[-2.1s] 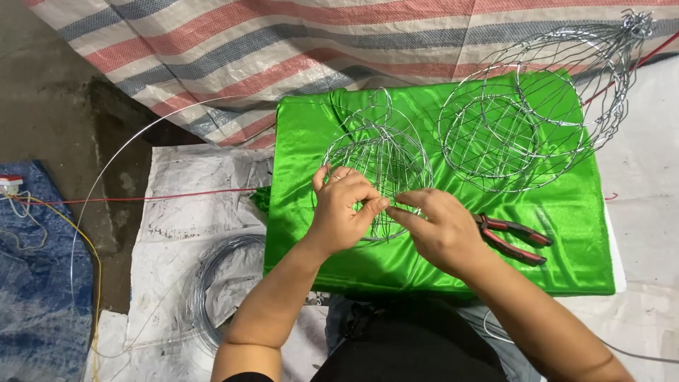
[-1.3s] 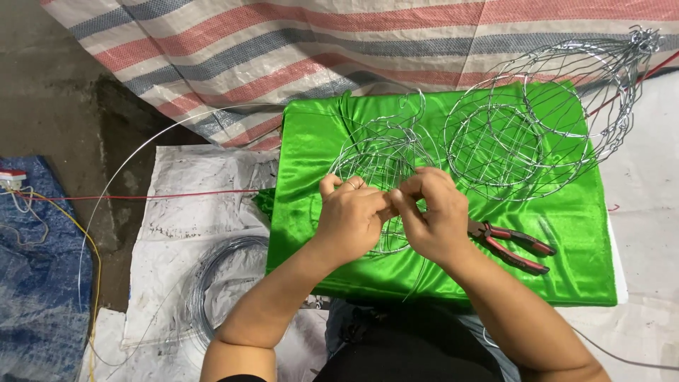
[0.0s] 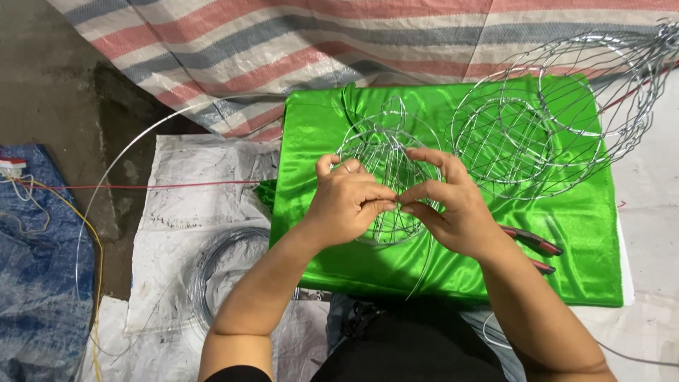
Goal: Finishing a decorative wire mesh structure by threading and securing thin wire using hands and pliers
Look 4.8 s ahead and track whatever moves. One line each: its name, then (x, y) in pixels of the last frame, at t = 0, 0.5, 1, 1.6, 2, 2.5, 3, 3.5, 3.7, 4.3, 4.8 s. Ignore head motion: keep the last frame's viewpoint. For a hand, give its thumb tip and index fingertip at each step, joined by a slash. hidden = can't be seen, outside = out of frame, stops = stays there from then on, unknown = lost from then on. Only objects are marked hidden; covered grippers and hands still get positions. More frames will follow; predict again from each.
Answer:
small wire basket with hook: (386, 178) (378, 176) (372, 180) (377, 177) (376, 176) (375, 178) (374, 179) (374, 178) (376, 178) (372, 177) (370, 178)
left hand: (396, 204)/(392, 200) (384, 203)/(370, 190) (368, 194)/(351, 139) (391, 218)/(385, 194) (390, 216)/(379, 195) (389, 210)/(373, 203) (388, 212)/(374, 213) (384, 211)/(377, 222) (387, 215)/(378, 224) (386, 210)/(380, 226) (384, 201)/(379, 220)
right hand: (403, 202)/(402, 197) (392, 197)/(397, 198) (381, 194)/(386, 193) (392, 193)/(395, 194) (388, 201)/(389, 194) (394, 197)/(394, 191) (397, 199)/(388, 193) (394, 206)/(384, 201) (392, 215)/(391, 206) (399, 223)/(393, 232) (392, 231)/(381, 236)

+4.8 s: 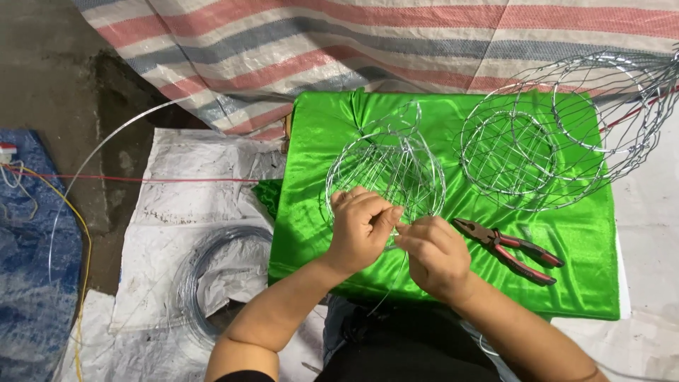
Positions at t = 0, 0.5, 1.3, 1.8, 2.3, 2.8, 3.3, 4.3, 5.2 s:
left hand: (399, 206)/(392, 224) (408, 213)/(406, 208) (402, 223)/(388, 223) (396, 227)/(389, 224) (400, 228)/(391, 230) (403, 234)/(388, 233) (391, 227)/(378, 233) (377, 215)/(386, 200) (407, 202)/(384, 123)
right hand: (406, 236)/(394, 240) (410, 206)/(412, 206) (408, 223)/(398, 213) (406, 222)/(401, 214) (408, 221)/(409, 219) (403, 225)/(401, 221) (399, 219)/(405, 220) (392, 218)/(414, 150) (412, 191)/(437, 142)

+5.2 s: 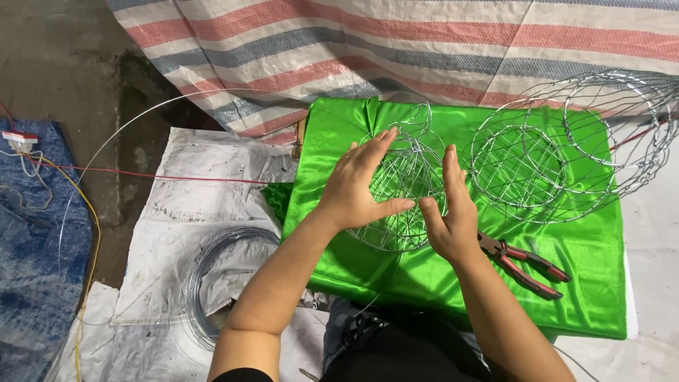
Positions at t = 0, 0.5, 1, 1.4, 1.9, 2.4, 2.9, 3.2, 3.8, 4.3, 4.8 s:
small wire basket with hook: (397, 191) (400, 192) (397, 194) (394, 195) (393, 197) (396, 188) (409, 186) (404, 188) (409, 185) stops
red and black pliers: (515, 261) (515, 261) (515, 261) (515, 261) (515, 261) (515, 261) (505, 256) (522, 253) (428, 257) stops
left hand: (414, 209)/(396, 132) (417, 203)/(402, 124) (413, 189)/(397, 134) (410, 192)/(396, 134) (411, 189)/(394, 131) (413, 190)/(380, 124) (417, 182)/(411, 177) (422, 185)/(412, 181) (431, 176)/(424, 176) (435, 178)/(425, 179) (436, 180)/(428, 179)
right hand: (420, 198)/(446, 152) (394, 216)/(444, 158) (391, 214)/(429, 165) (389, 216)/(428, 167) (390, 217)/(429, 165) (423, 220)/(431, 217) (477, 261)/(502, 236) (496, 262)/(511, 261) (418, 267)/(401, 252) (424, 260)/(404, 252) (421, 261)/(399, 256)

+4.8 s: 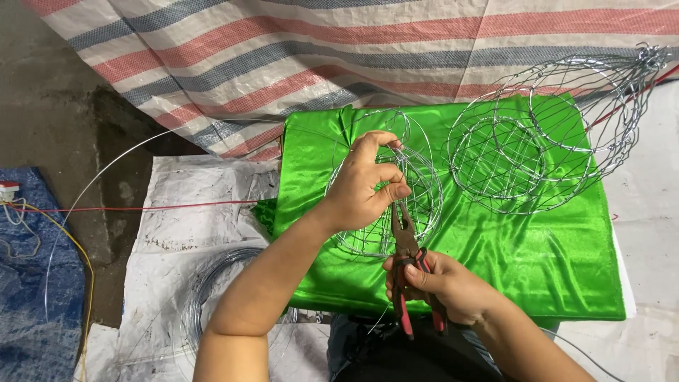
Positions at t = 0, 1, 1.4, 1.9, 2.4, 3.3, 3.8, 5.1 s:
small wire basket with hook: (385, 196) (393, 199) (390, 200) (391, 199) (395, 197) (394, 196) (395, 196) (400, 195)
left hand: (410, 189)/(402, 188) (413, 184)/(399, 190) (417, 184)/(399, 194) (414, 182)/(398, 192) (421, 182)/(403, 190) stops
right hand: (407, 272)/(386, 267) (391, 283)/(385, 262) (384, 266)/(384, 244) (387, 263)/(379, 251) (392, 260)/(388, 247) (397, 271)/(391, 251) (397, 264)/(394, 254) (401, 265)/(399, 247)

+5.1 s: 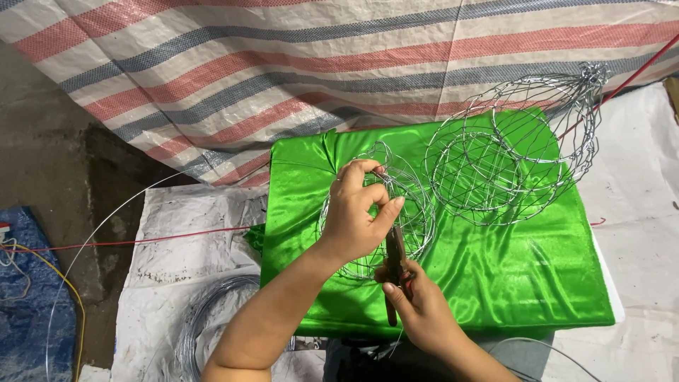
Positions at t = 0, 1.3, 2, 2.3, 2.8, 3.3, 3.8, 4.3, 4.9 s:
red and black pliers: (397, 274) (515, 253) (509, 260) (515, 269) stops
left hand: (400, 200)/(381, 211) (397, 203)/(379, 208) (395, 201)/(376, 210) (397, 200)/(379, 210) (392, 203)/(378, 209) (378, 201)/(370, 179) (391, 204)/(373, 183) (390, 208)/(374, 181) (363, 255)/(331, 182)
right hand: (386, 285)/(385, 267) (505, 262)/(512, 240) (500, 263)/(498, 233) (422, 251)/(427, 239) (388, 232)/(390, 220) (392, 230)/(391, 221) (396, 229)/(400, 220) (406, 232)/(405, 216) (423, 225)/(423, 209)

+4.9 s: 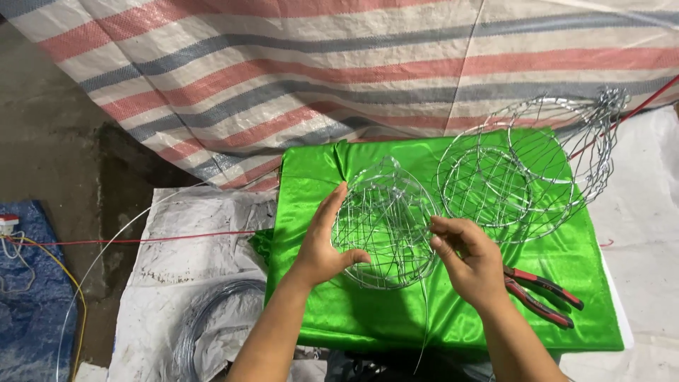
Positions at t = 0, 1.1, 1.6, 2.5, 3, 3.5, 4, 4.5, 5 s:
small wire basket with hook: (386, 228) (385, 229) (381, 216) (377, 201) (323, 170) (363, 186) (370, 198) (374, 210) (365, 213)
left hand: (373, 266)/(344, 191) (326, 217)/(335, 188) (313, 205)/(329, 192) (339, 249)/(325, 206) (316, 231)/(288, 223) (366, 240)/(329, 228) (390, 259)/(360, 255) (374, 277)/(362, 262) (347, 270)/(336, 268)
right hand: (433, 239)/(434, 222) (420, 274)/(464, 223) (421, 256)/(443, 208) (428, 229)/(447, 176) (396, 258)/(409, 247) (445, 234)/(449, 223) (398, 250)/(417, 222) (414, 231)/(413, 225) (455, 219)/(457, 205)

